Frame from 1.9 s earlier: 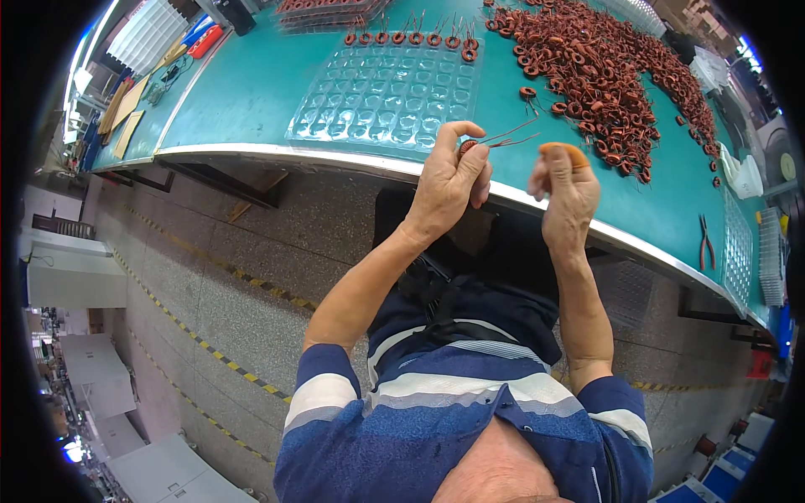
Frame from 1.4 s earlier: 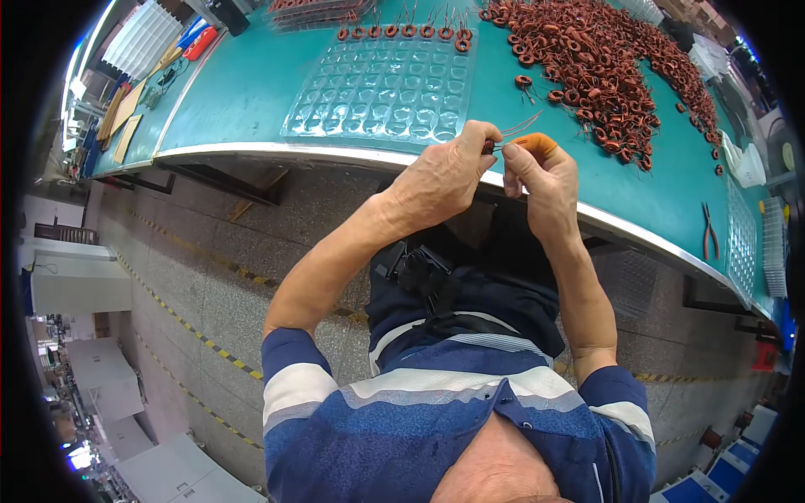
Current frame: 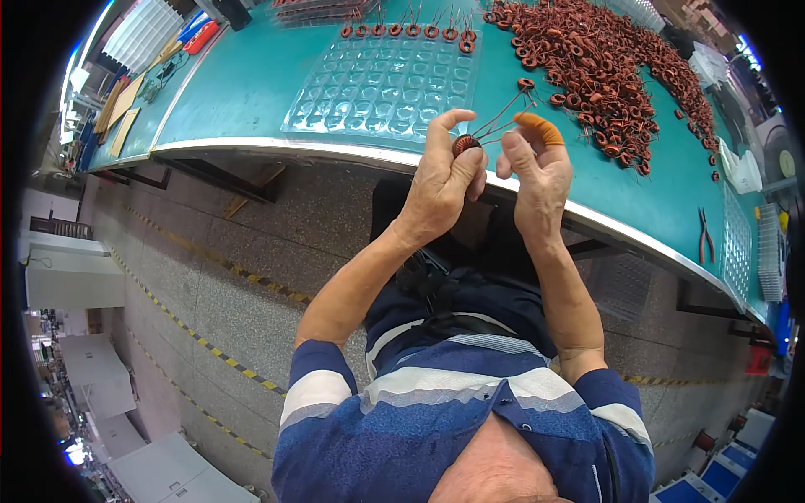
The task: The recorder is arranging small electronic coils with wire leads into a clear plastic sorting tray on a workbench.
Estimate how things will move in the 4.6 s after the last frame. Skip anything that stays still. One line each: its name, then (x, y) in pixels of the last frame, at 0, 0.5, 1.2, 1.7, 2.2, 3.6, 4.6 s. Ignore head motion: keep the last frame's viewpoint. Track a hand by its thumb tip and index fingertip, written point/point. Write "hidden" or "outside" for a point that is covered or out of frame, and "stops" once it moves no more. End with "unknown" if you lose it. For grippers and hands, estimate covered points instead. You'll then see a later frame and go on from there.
copper wire ring coil with leads: (465, 146) (463, 143) (455, 43) (443, 43) stops
copper wire ring coil with leads: (526, 84) (526, 84) (526, 84) (526, 84) hidden (457, 115) (437, 126)
left hand: (476, 147)/(478, 130) (471, 143)/(475, 148) (456, 140)/(448, 110) (452, 140)/(447, 118) (451, 131)/(445, 115) (474, 125)/(469, 109) (453, 132)/(459, 113)
right hand: (509, 134)/(510, 122) (501, 130)/(501, 118) (468, 31)/(468, 25) (445, 29)/(445, 21) (524, 83)/(527, 69) (498, 121)/(502, 122) (491, 121)/(471, 119)

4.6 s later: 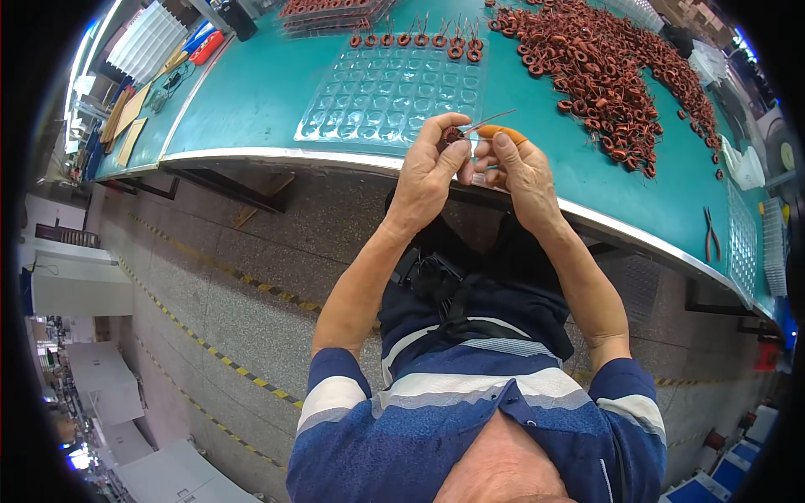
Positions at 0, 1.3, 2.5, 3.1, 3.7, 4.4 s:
copper wire ring coil with leads: (453, 136) (465, 153) (477, 175) (456, 161) (455, 155) (452, 143)
left hand: (469, 141)/(474, 123) (470, 150)/(481, 149) (490, 195)/(477, 172) (459, 162)/(464, 142) (457, 157)/(467, 153) (464, 139)/(462, 132)
right hand: (505, 131)/(485, 129) (522, 136)/(522, 128) (496, 161)/(494, 174) (478, 153)/(475, 156) (482, 142)/(486, 129) (480, 126)/(477, 123)

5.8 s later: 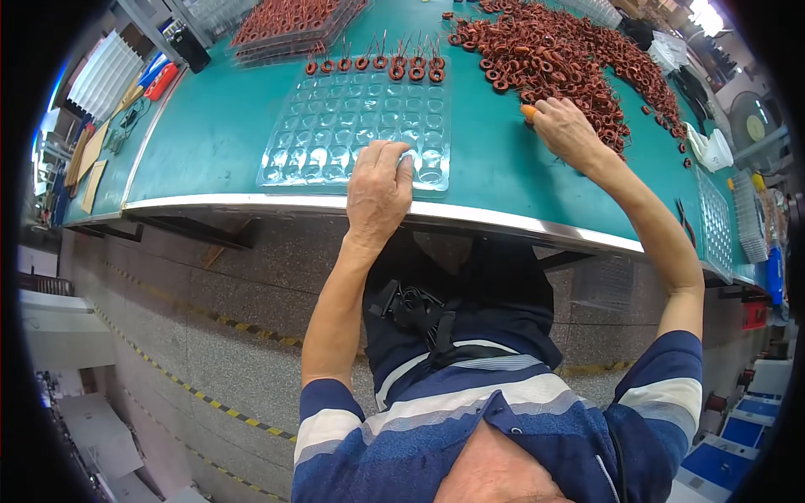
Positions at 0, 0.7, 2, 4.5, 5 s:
copper wire ring coil with leads: hidden (494, 139) (475, 168) (456, 193) (464, 207)
left hand: (408, 161)/(405, 149) (459, 145)/(458, 139) (481, 171)/(479, 157) (465, 192)/(466, 184) (449, 177)/(471, 205)
right hand: (536, 129)/(532, 115) (508, 144)/(504, 121) (507, 162)/(511, 156) (505, 164)/(496, 155) (497, 196)/(489, 187)

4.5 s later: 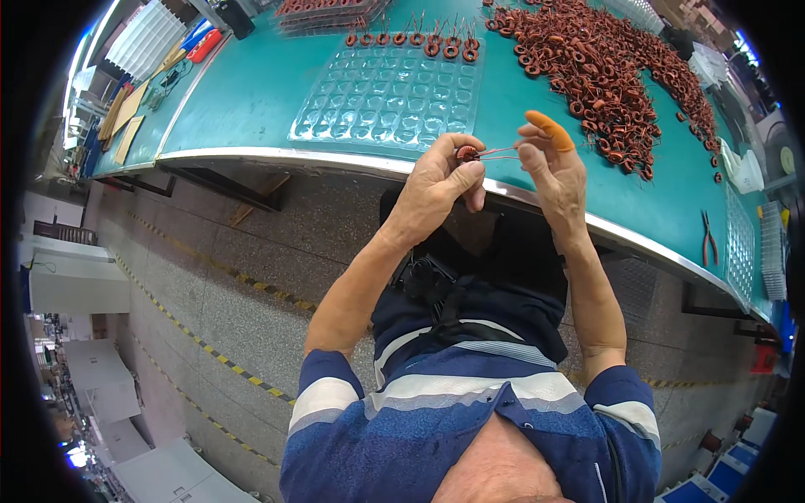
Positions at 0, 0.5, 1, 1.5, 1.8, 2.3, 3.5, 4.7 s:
copper wire ring coil with leads: (468, 153) (476, 170) (469, 165) (481, 162) (481, 184) (487, 181) hidden (452, 176)
left hand: (480, 158)/(484, 152) (466, 142)/(488, 174) (487, 171)/(491, 164) (490, 167)/(492, 155) (487, 197)/(487, 170) (501, 203)/(487, 173) (465, 161)/(469, 154) (460, 172)/(476, 178)
right hand: (523, 136)/(516, 129) (513, 166)/(507, 158) (510, 171)/(511, 165) (513, 162)/(500, 170) (507, 168)/(496, 181) (501, 175)/(503, 180) (491, 142)/(477, 131) (490, 151)/(481, 153)

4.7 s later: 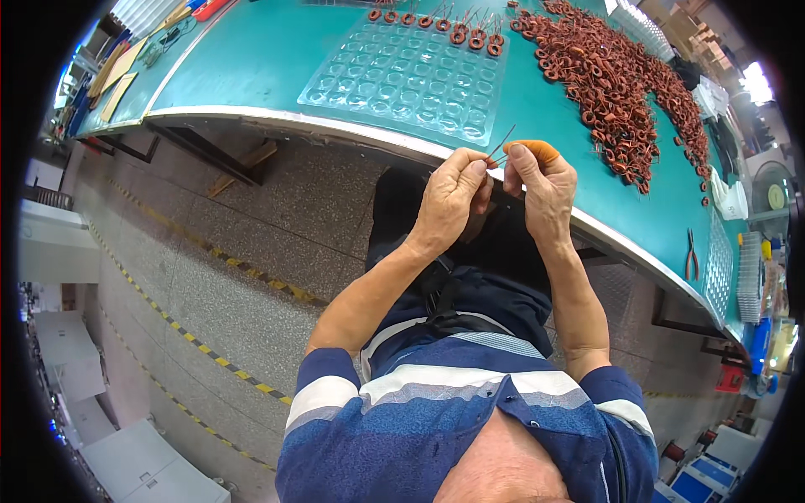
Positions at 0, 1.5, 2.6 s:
copper wire ring coil with leads: (485, 163) (438, 29) (446, 32)
left hand: (483, 161)/(496, 170) (452, 150)/(451, 132) (458, 149)/(459, 131)
right hand: (517, 146)/(504, 146) (454, 15)/(461, 6) (575, 111)/(575, 93)

